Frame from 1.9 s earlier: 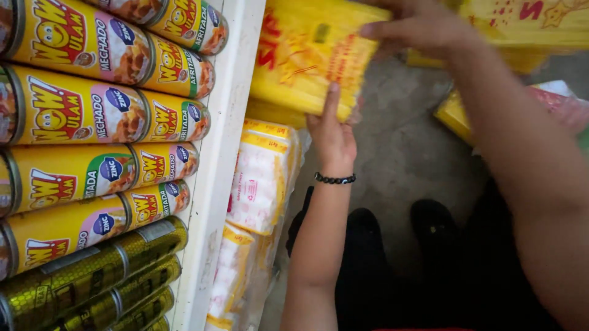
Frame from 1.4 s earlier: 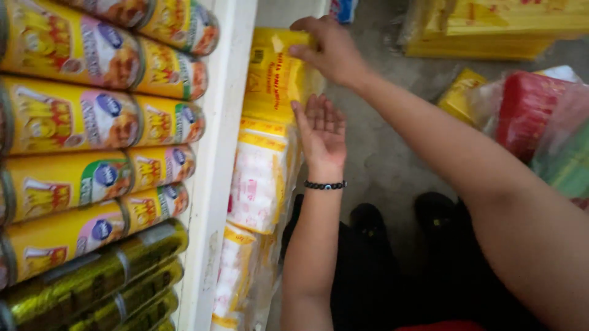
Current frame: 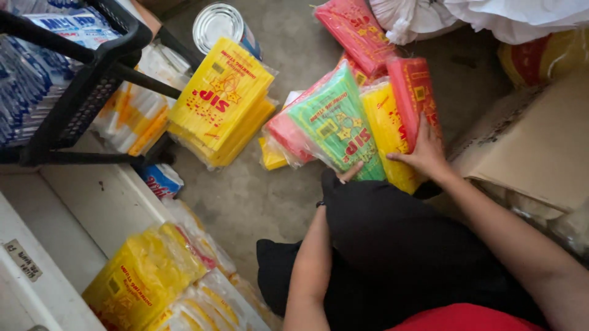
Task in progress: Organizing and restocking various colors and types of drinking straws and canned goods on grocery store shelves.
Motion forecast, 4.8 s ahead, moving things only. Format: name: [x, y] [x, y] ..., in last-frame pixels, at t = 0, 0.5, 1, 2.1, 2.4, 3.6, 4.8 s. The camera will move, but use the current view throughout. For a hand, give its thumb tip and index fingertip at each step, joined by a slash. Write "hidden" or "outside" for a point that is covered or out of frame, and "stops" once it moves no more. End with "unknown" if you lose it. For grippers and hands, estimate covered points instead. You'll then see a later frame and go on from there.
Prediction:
yellow drinking straw pack: [388, 133] [388, 103] [379, 128] [420, 124] [432, 122] [196, 154] [133, 304]
green drinking straw pack: [339, 124] [334, 96] [320, 134] [353, 137] [370, 135] [257, 153] hidden
red drinking straw pack: [416, 101] [410, 66] [418, 89] [418, 89] [418, 89] hidden hidden
left hand: [362, 165]/[353, 157] [341, 135]/[331, 124] [264, 170]/[277, 170] [262, 140]/[274, 136] [276, 150]/[280, 147] [178, 227]/[180, 227] [120, 329]/outside
right hand: [389, 157]/[427, 111] [380, 116]/[407, 71] [321, 169]/[317, 175] [340, 166]/[335, 165] [349, 157]/[351, 154] [194, 129]/[180, 113] [109, 292]/[101, 288]

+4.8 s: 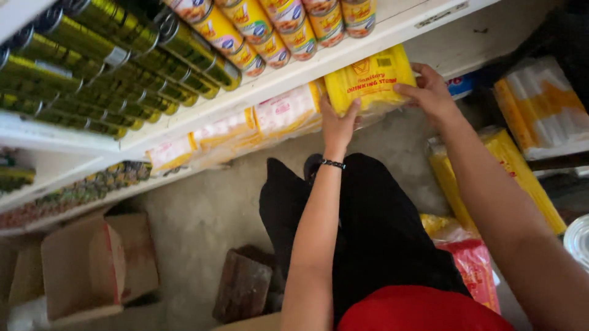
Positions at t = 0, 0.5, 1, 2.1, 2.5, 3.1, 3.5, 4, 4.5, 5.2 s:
yellow drinking straw pack: [368, 78] [369, 82] [349, 86] [349, 86] [349, 86] [349, 86] [349, 86] [349, 86] [349, 86] hidden
yellow drinking straw pack: [504, 175] [504, 175] [504, 175] [487, 158] [441, 112] [421, 109] [422, 104] [411, 92] [392, 88] [370, 98]
left hand: [358, 97]/[338, 90] [359, 113]/[353, 80] [403, 133]/[396, 107] [454, 188]/[443, 168] [422, 137]/[401, 112] [362, 109]/[346, 86] [369, 124]/[360, 89] [371, 130]/[362, 98] [388, 122]/[367, 98] [360, 126]/[353, 101]
right hand: [397, 84]/[404, 65] [386, 70]/[396, 43] [431, 109]/[447, 88] [513, 196]/[523, 188] [472, 133]/[470, 115] [446, 122]/[446, 102] [445, 108]/[443, 88] [423, 76]/[421, 59] [410, 66]/[413, 50] [395, 72]/[401, 59]

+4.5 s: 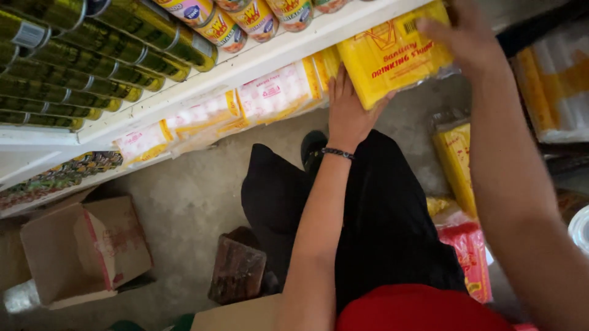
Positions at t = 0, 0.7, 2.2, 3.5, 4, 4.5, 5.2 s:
yellow drinking straw pack: [396, 51] [376, 62] [414, 36] stops
yellow drinking straw pack: [458, 164] [458, 164] [503, 162] [475, 25] [463, 24] stops
yellow drinking straw pack: hidden hidden [559, 145] [559, 145] [538, 160] [525, 166] [585, 73]
left hand: [393, 95]/[369, 66] [361, 100]/[354, 71] [462, 169]/[463, 175] [427, 80]/[429, 75] [471, 168]/[469, 170] [477, 188]/[474, 183] [498, 157]/[495, 136]
right hand: [421, 26]/[425, 5] [402, 32]/[410, 15] [527, 199]/[547, 186] [487, 62]/[512, 47] [526, 155]/[530, 148] [521, 200]/[557, 196] [559, 146]/[564, 130]

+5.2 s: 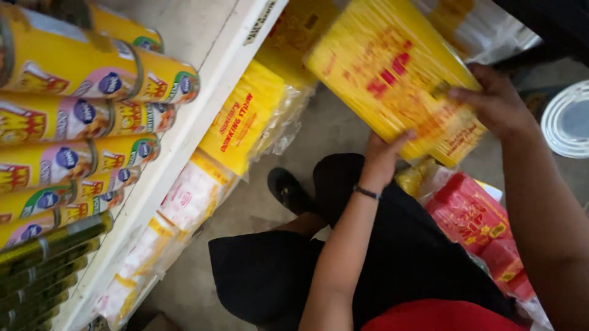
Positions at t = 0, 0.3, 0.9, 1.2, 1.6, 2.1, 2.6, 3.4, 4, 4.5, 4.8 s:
yellow drinking straw pack: [391, 74] [344, 41] [310, 32] [303, 27] stops
yellow drinking straw pack: [458, 143] [458, 143] [458, 143] [458, 143] [426, 116] [420, 119] [461, 104] [403, 110] [440, 127] [386, 208] [391, 251]
left hand: [411, 131]/[399, 110] [357, 86]/[347, 70] [317, 77]/[318, 70] [352, 102]/[357, 99] [429, 147]/[429, 150] [407, 137]/[407, 135] [403, 133]/[407, 118] [403, 162]/[393, 141] [403, 159]/[385, 128] [366, 192]/[346, 162] [357, 191]/[341, 170]
right hand: [453, 95]/[451, 74] [403, 65]/[411, 32] [357, 23]/[356, 8] [379, 48]/[384, 37] [463, 130]/[479, 110] [445, 148]/[461, 123] [462, 144]/[459, 119] [437, 138]/[432, 119] [434, 139]/[427, 109] [404, 149]/[394, 119] [400, 154]/[396, 120]

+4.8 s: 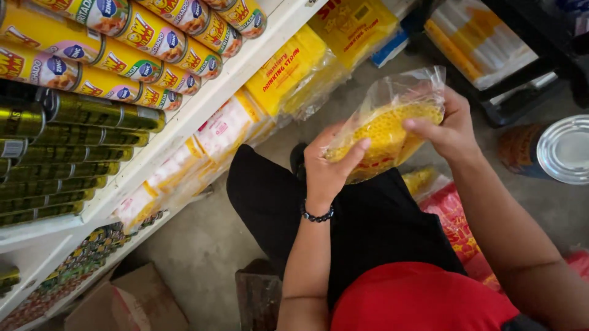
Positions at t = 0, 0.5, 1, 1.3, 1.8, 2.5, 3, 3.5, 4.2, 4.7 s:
yellow drinking straw pack: [385, 136] [379, 141] [382, 136] [379, 144] [383, 139] [399, 131] [394, 125] [394, 113] [381, 57] [368, 3]
left hand: [366, 144]/[356, 125] [356, 139]/[351, 142] [372, 154]/[359, 128] [363, 148]/[366, 135] [361, 138]/[360, 126] [372, 182]/[348, 135] [357, 165]/[351, 145] [365, 162]/[356, 141] [384, 119]/[379, 111] [365, 61]/[363, 56]
right hand: [408, 126]/[412, 98] [397, 123]/[396, 108] [394, 127]/[392, 109] [392, 122]/[390, 115] [394, 124]/[389, 106] [396, 170]/[395, 150] [390, 156]/[383, 143] [395, 150]/[389, 134] [412, 106]/[417, 94] [400, 27]/[412, 6]

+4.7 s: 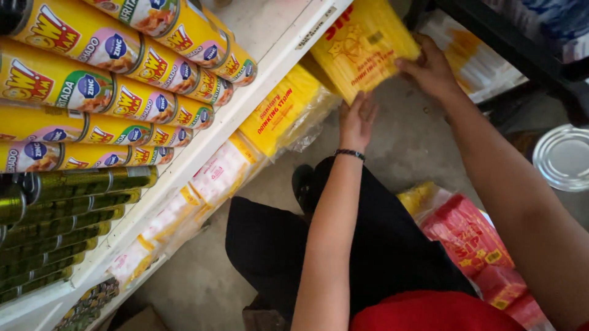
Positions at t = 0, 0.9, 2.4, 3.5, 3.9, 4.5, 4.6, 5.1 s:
yellow drinking straw pack: [361, 44] [346, 50] [346, 50] [346, 50] [346, 50] hidden hidden hidden
red drinking straw pack: [465, 234] [465, 234] [441, 157] [397, 125] [390, 125] [369, 68] [361, 62] [357, 47]
left hand: [362, 98]/[358, 91] [387, 128]/[390, 122] [424, 172]/[416, 155] [398, 174]/[392, 157] [395, 173]/[392, 159] [379, 127]/[377, 123] [365, 113]/[363, 105] [352, 94]/[353, 88]
right hand: [396, 65]/[404, 42] [408, 98]/[410, 88] [451, 143]/[448, 129] [428, 166]/[422, 148] [430, 163]/[428, 147] [415, 105]/[421, 78] [412, 85]/[424, 62] [410, 68]/[418, 44]

